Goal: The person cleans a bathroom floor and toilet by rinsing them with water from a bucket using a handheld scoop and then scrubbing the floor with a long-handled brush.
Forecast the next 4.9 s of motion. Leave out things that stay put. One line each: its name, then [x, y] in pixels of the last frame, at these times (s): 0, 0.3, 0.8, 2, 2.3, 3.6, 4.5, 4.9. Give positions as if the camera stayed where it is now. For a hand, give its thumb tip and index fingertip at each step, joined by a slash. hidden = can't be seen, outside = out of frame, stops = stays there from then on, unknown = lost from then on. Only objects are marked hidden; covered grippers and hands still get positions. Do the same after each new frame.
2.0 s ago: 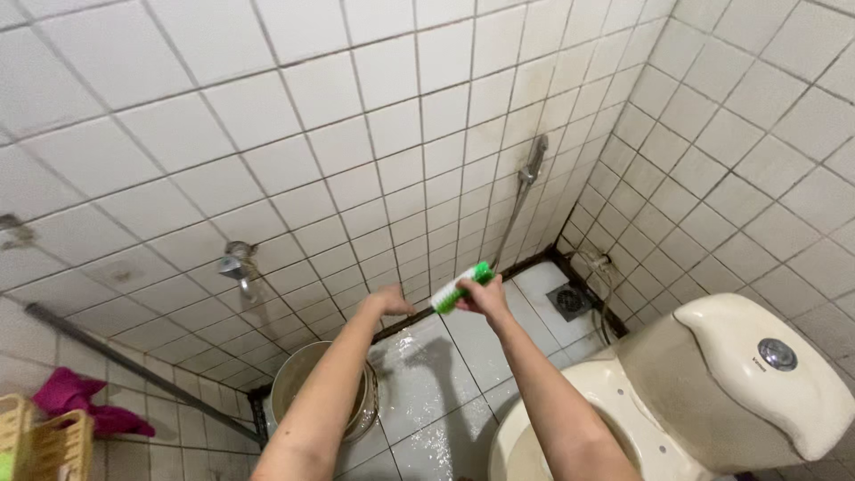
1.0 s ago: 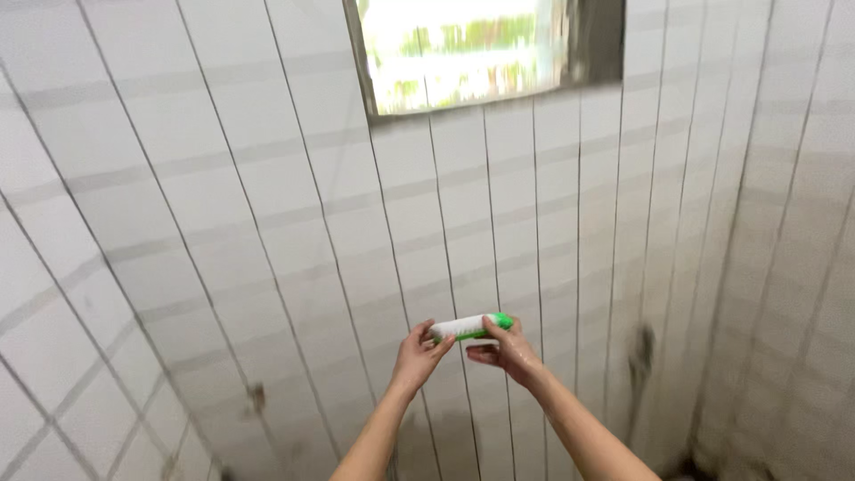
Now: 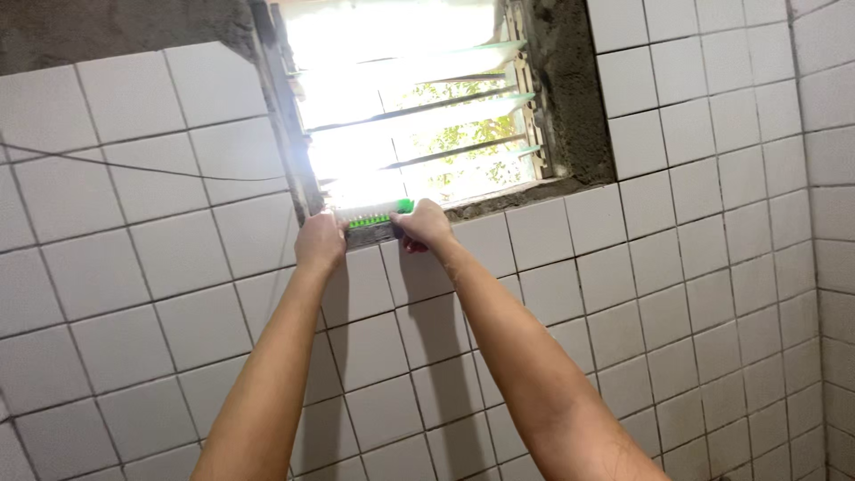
green and white scrub brush: [373, 214] [364, 230] hidden hidden hidden hidden hidden hidden
left hand: [347, 223]/[334, 223] [324, 241]/[306, 227] outside outside outside outside outside outside
right hand: [391, 214]/[404, 236] [394, 236]/[427, 203] outside outside outside outside outside outside

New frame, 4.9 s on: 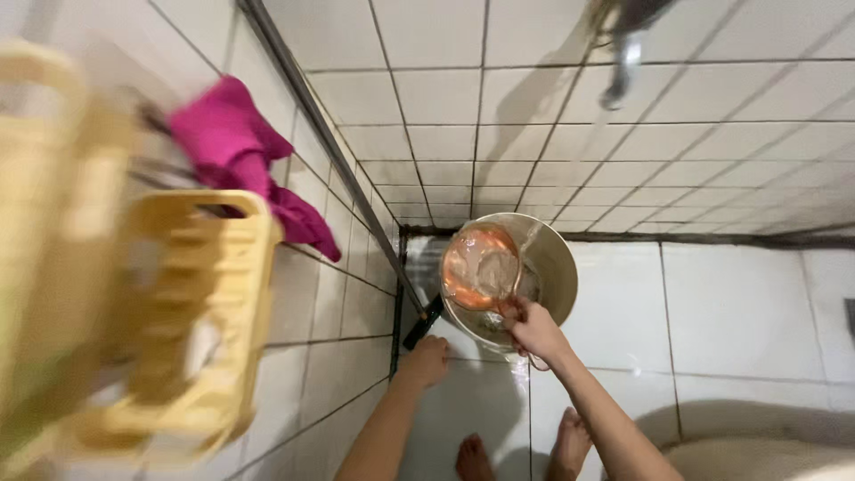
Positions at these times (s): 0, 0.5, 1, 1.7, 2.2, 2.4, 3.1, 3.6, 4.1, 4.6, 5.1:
translucent orange water scoop: [481, 267] [373, 376] outside outside [593, 480] [569, 409] [510, 280] [487, 276] [550, 286] outside outside
left hand: [439, 358]/[445, 348] [376, 367]/[378, 365] outside outside [501, 466]/[491, 433] [470, 428]/[466, 403] [488, 326]/[485, 306] [478, 321]/[483, 305] [494, 365]/[500, 361] outside outside
right hand: [511, 322]/[508, 296] [438, 440]/[449, 438] outside outside outside [554, 458]/[561, 439] [515, 311]/[515, 314] [478, 304]/[477, 311] [545, 355]/[545, 373] outside outside

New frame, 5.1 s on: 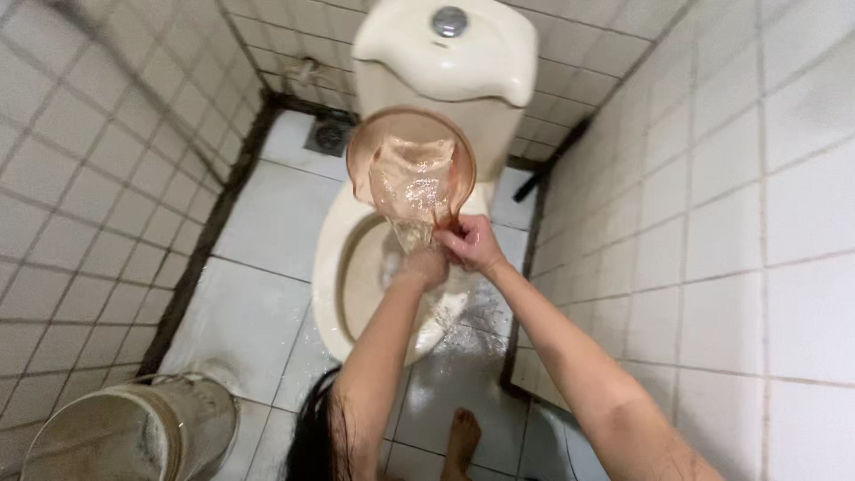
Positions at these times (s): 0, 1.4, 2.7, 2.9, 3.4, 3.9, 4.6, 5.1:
translucent orange water scoop: [412, 167] [381, 158] [156, 423] [170, 414] [206, 397] [94, 451] [342, 367] [385, 301]
left hand: [442, 264]/[439, 261] [351, 226]/[355, 219] outside outside [169, 471]/[161, 456] [146, 435]/[146, 432] [326, 360]/[322, 360] [366, 321]/[353, 307]
right hand: [436, 236]/[436, 238] [411, 218]/[412, 215] [188, 439]/[200, 431] [204, 419]/[212, 413] [225, 411]/[235, 407] [159, 453]/[154, 455] [377, 393]/[372, 404] [412, 313]/[404, 316]

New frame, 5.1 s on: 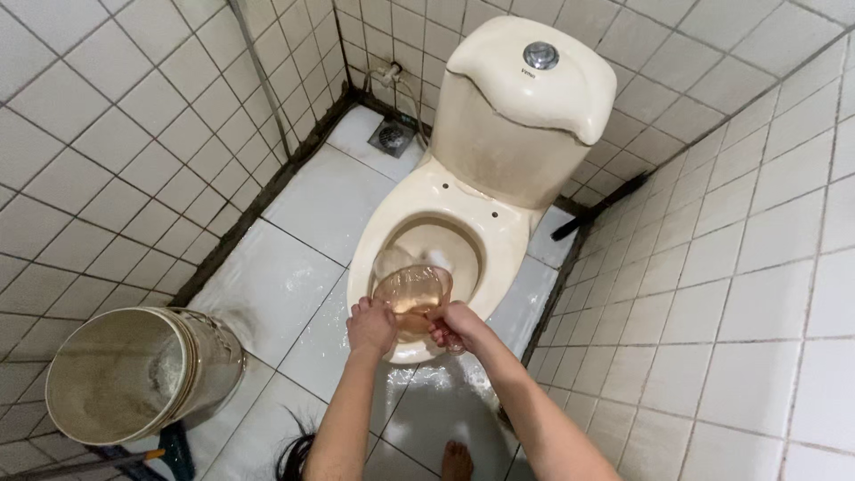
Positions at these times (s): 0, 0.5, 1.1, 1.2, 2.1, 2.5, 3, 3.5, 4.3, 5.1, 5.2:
translucent orange water scoop: [412, 298] [463, 303] [460, 239] [464, 238] [478, 253] [421, 276] [301, 325] [171, 344] [204, 360] [3, 471] [27, 470]
left hand: [389, 311]/[380, 296] [425, 315]/[417, 293] [414, 316]/[406, 293] [417, 316]/[409, 291] [418, 315]/[408, 291] [402, 325]/[390, 304] [296, 366]/[278, 344] [174, 419]/[165, 416] [160, 406]/[145, 388] [178, 450]/[185, 435] [189, 448]/[196, 432]
right hand: [433, 316]/[425, 316] [477, 329]/[475, 343] [456, 280]/[455, 271] [459, 279]/[459, 266] [459, 297]/[476, 274] [457, 349]/[439, 311] [327, 377]/[319, 346] [204, 364]/[206, 356] [225, 373]/[231, 374] outside outside

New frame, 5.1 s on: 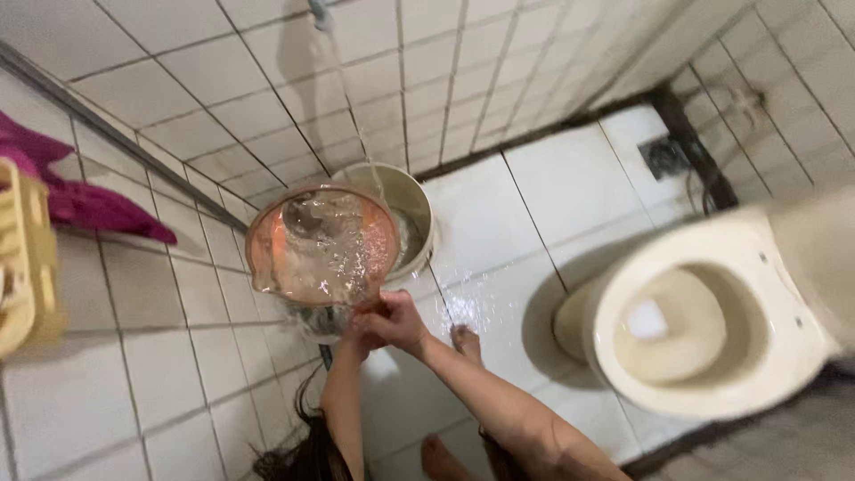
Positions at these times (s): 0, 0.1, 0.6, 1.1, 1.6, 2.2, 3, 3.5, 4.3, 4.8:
translucent orange water scoop: [322, 246] [340, 260] [544, 344] [726, 391] [625, 303] [424, 255] [400, 219] [412, 244] [382, 224] [362, 161]
left hand: [381, 308]/[385, 298] [393, 313]/[397, 303] [542, 368]/[542, 356] [671, 394]/[669, 385] [557, 330]/[553, 316] [389, 322]/[382, 290] [413, 274]/[412, 276] [399, 270]/[398, 270] [366, 217]/[375, 206] [379, 173]/[378, 180]
right hand: [361, 318]/[355, 311] [371, 338]/[370, 331] [553, 425]/[559, 410] [715, 467]/[722, 451] [615, 391]/[614, 371] [444, 305]/[443, 302] [428, 244]/[425, 246] [421, 272]/[425, 272] [405, 261]/[401, 261] [390, 235]/[395, 233]

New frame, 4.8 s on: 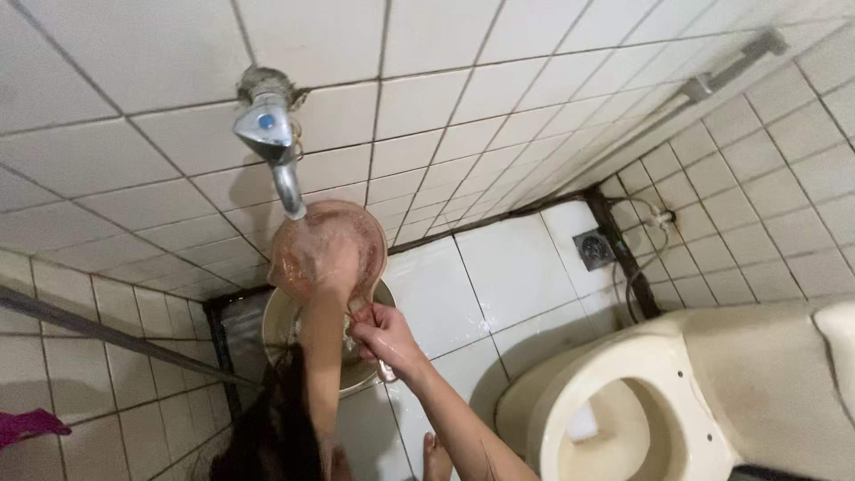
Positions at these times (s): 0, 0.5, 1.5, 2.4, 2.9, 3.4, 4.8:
translucent orange water scoop: [329, 250] [319, 261] [624, 343] outside outside outside outside
left hand: [339, 244]/[337, 248] [338, 247]/[328, 250] [562, 269]/[584, 279] [820, 430]/[829, 425] outside outside outside
right hand: [353, 330]/[358, 329] [345, 340]/[353, 340] [603, 378]/[602, 388] outside outside outside outside

